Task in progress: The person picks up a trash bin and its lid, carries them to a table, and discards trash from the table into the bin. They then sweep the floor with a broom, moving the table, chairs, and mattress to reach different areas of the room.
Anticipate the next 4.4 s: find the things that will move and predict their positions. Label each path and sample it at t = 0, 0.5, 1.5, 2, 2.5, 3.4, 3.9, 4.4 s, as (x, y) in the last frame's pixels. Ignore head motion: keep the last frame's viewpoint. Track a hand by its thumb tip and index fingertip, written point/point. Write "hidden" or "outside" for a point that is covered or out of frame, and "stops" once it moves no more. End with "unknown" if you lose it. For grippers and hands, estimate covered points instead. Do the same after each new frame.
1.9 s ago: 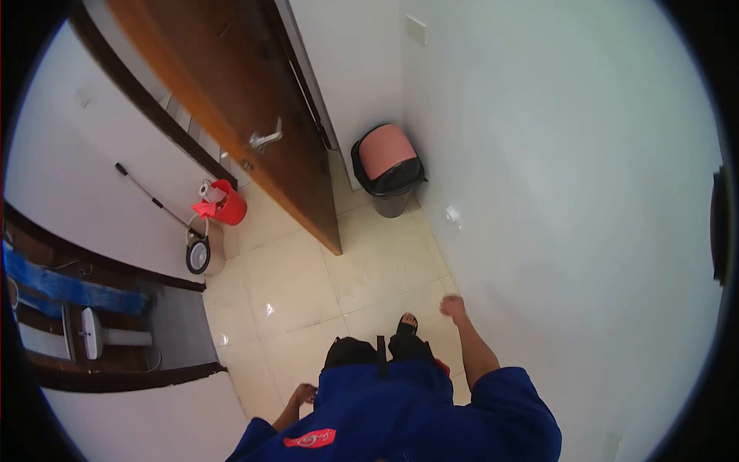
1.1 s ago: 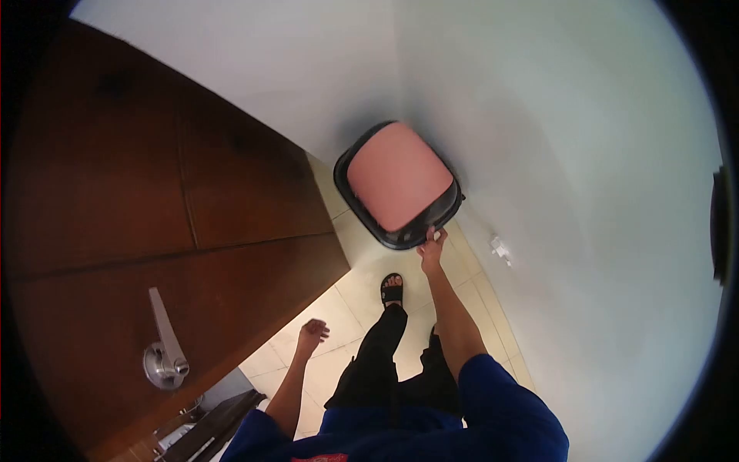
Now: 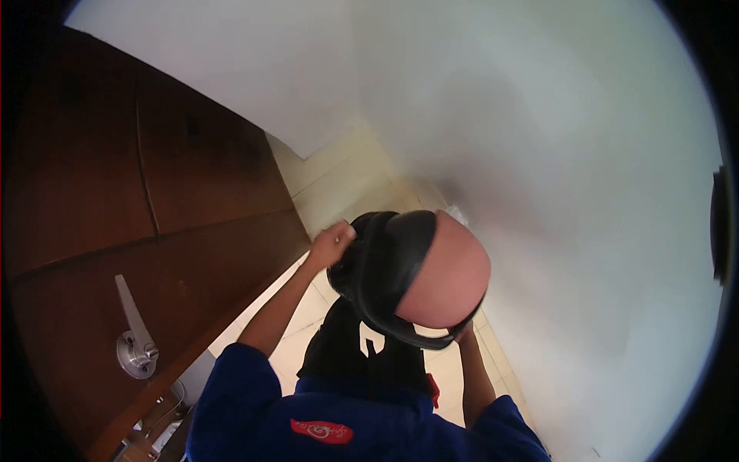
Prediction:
trash bin with black liner: (352, 260) (409, 263) (349, 458) outside outside outside outside outside
pink and black swing lid: (421, 277) (475, 360) (333, 428) (329, 461) outside outside outside outside
left hand: (353, 237)/(344, 232) (366, 272)/(359, 269) outside outside outside outside outside outside
right hand: (464, 306)/(455, 298) (496, 362)/(489, 356) (401, 406)/(395, 403) outside/(309, 454) outside outside outside outside

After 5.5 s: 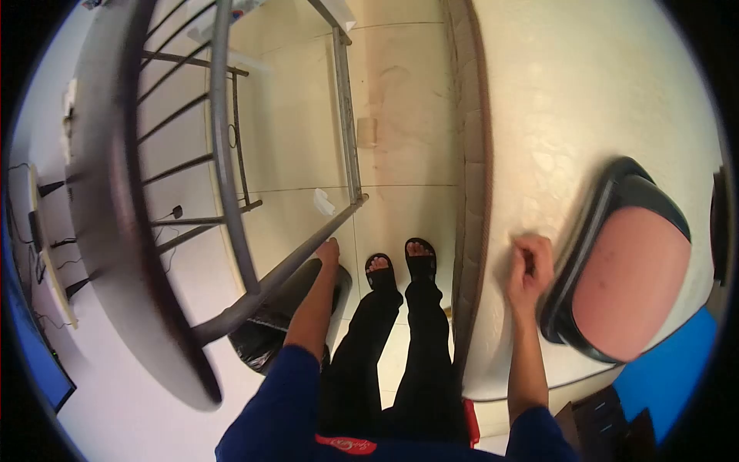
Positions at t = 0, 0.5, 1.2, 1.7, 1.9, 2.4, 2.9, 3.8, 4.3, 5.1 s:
trash bin with black liner: (281, 321) (281, 321) (281, 321) (281, 321) (296, 358) (303, 338) (291, 365) (280, 381) (269, 350) (268, 364)
brown cardboard tube: (366, 132) (366, 132) (417, 178) (294, 340) hidden hidden hidden hidden hidden hidden
crumpled white tissue: (69, 115) (69, 115) (69, 115) (69, 115) (69, 115) (69, 115) (69, 115) (68, 118) (71, 252) hidden
red and blue snack wrapper: hidden hidden hidden hidden hidden hidden hidden (46, 119) (56, 268) hidden
white and green wrapper: hidden hidden hidden hidden hidden hidden hidden (60, 97) (59, 239) hidden
teal bottle cap: (65, 193) (65, 193) (65, 193) (65, 193) (65, 193) (65, 193) (65, 193) (65, 193) (69, 245) hidden
left hand: (329, 238)/(318, 228) (354, 214)/(348, 207) (408, 180)/(408, 172) (303, 357)/(291, 342) (269, 362)/(252, 355) (289, 372)/(293, 370) (280, 397)/(282, 390) (274, 416)/(278, 413) (253, 399)/(257, 396) (270, 436)/(273, 434)
right hand: (524, 249)/(523, 242) (510, 244)/(513, 244) (525, 238)/(526, 232) (538, 236)/(536, 232) (532, 242)/(530, 235) outside unknown

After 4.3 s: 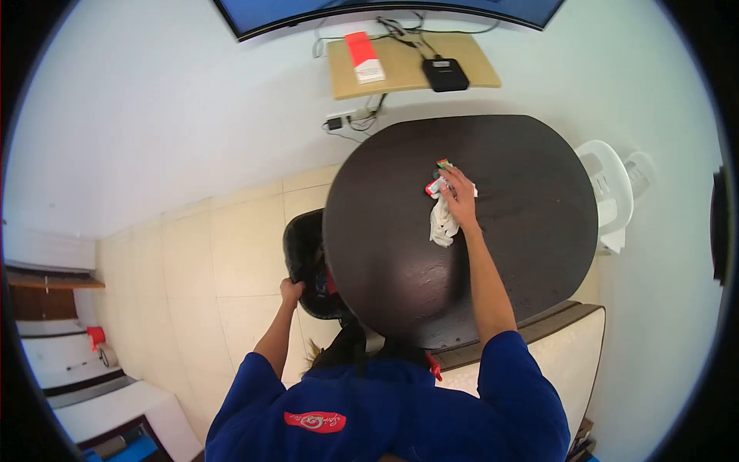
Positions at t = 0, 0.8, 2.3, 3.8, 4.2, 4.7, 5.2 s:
trash bin with black liner: (311, 266) (306, 271) (295, 272) (291, 277) (289, 287) (207, 288) (152, 285)
left hand: (301, 286)/(299, 284) (276, 304)/(273, 303) (299, 309)/(298, 307) (294, 268)/(300, 276) (291, 279)/(292, 279) (195, 279)/(198, 282) (141, 276)/(143, 279)
right hand: (443, 187)/(444, 173) (293, 270)/(291, 260) (400, 94)/(418, 74) (335, 135)/(335, 135) (238, 127)/(238, 128) (204, 154)/(205, 155) (136, 174)/(137, 174)

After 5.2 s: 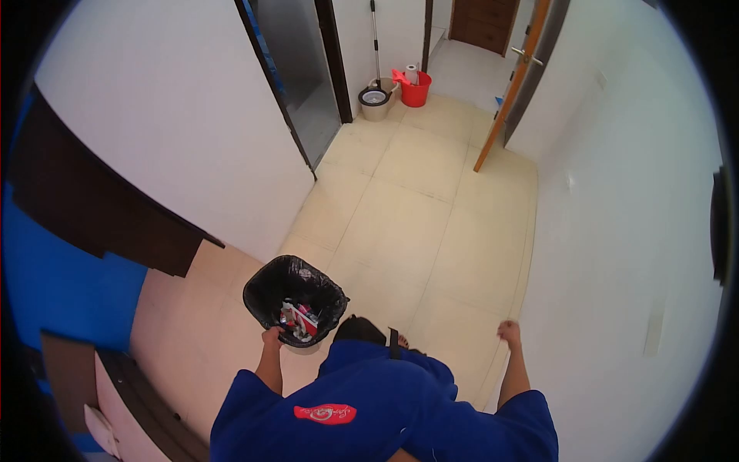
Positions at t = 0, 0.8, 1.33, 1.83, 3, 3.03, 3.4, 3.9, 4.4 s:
trash bin with black liner: (296, 303) (357, 145) (385, 79) (403, 82) (440, 106) (439, 106) (451, 94) (470, 67) (472, 61)
left hand: (283, 329)/(281, 327) (351, 144)/(348, 146) (374, 66)/(370, 70) (336, 66)/(331, 69) (339, 78)/(335, 83) (342, 72)/(338, 77) (353, 71)/(350, 75) (408, 37)/(406, 40) (402, 44)/(402, 45)
right hand: (502, 325)/(501, 326) (473, 216)/(474, 216) (418, 70)/(416, 75) (403, 75)/(405, 76) (439, 94)/(442, 100) (438, 93)/(441, 99) (450, 81)/(453, 88) (470, 54)/(473, 60) (473, 51)/(478, 55)

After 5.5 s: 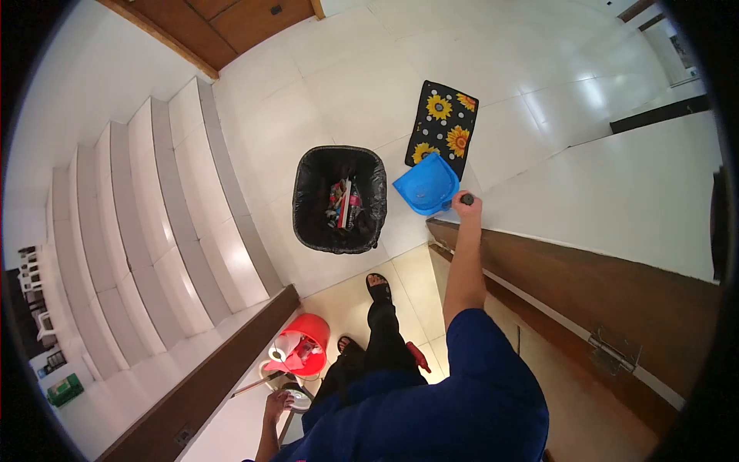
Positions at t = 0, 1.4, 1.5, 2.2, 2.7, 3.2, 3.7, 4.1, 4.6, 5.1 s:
trash bin with black liner: (339, 200) (339, 200) (339, 200) (339, 200) (338, 204) (361, 170) (346, 200) stops
blue long-handled dustpan: (427, 185) (341, 167) (347, 180) (438, 127) (384, 117) (348, 149) stops
black sunflower mat: (443, 125) (443, 125) (443, 125) (443, 125) (443, 125) (443, 125) (438, 133) (480, 91) (567, 19) (505, 108)
left hand: (286, 392)/(290, 395) (282, 391)/(288, 391) (283, 392)/(285, 397) (295, 307)/(299, 308) (310, 183)/(298, 178) (362, 122)/(350, 106) (279, 222)/(268, 217) (281, 240)/(277, 236) (273, 260)/(271, 262) (279, 274)/(278, 276)
right hand: (469, 191)/(467, 191) (387, 405)/(396, 385) (386, 404)/(396, 383) (433, 248)/(451, 232) (420, 124)/(416, 127) (387, 121)/(380, 132) (435, 148)/(435, 156) (486, 86)/(489, 85) (593, 10)/(597, 13) (521, 82)/(519, 74)

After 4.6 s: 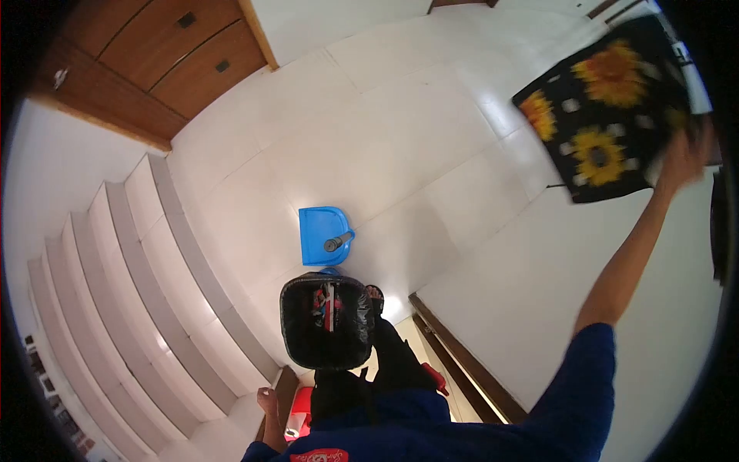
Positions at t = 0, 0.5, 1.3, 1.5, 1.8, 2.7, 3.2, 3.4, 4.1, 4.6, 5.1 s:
trash bin with black liner: (327, 320) (327, 320) (327, 320) (327, 320) (327, 320) (327, 320) (327, 320) (331, 318) (367, 318) (428, 257) (443, 263)
blue long-handled dustpan: (326, 236) (326, 236) (326, 236) (326, 236) (326, 236) (326, 236) (326, 236) (326, 236) (326, 236) (312, 246) (328, 272)
black sunflower mat: (606, 113) (499, 205) (528, 195) (592, 186) (522, 161) (305, 206) (219, 377) stops
left hand: (269, 388)/(268, 389) (278, 398)/(278, 398) (278, 397)/(279, 399) (283, 406)/(283, 406) (286, 410)/(286, 411) (271, 388)/(274, 387) (273, 416)/(275, 416) (268, 419)/(270, 418) (297, 266)/(290, 258) (322, 301)/(318, 292) (305, 344)/(305, 339)
right hand: (655, 124)/(655, 123) (526, 184)/(524, 171) (603, 142)/(593, 126) (672, 114)/(664, 93) (546, 184)/(542, 173) (246, 325)/(186, 302) (247, 414)/(233, 404) (342, 349)/(360, 338) (415, 350)/(419, 345) (436, 305)/(439, 307) (429, 322)/(437, 318)

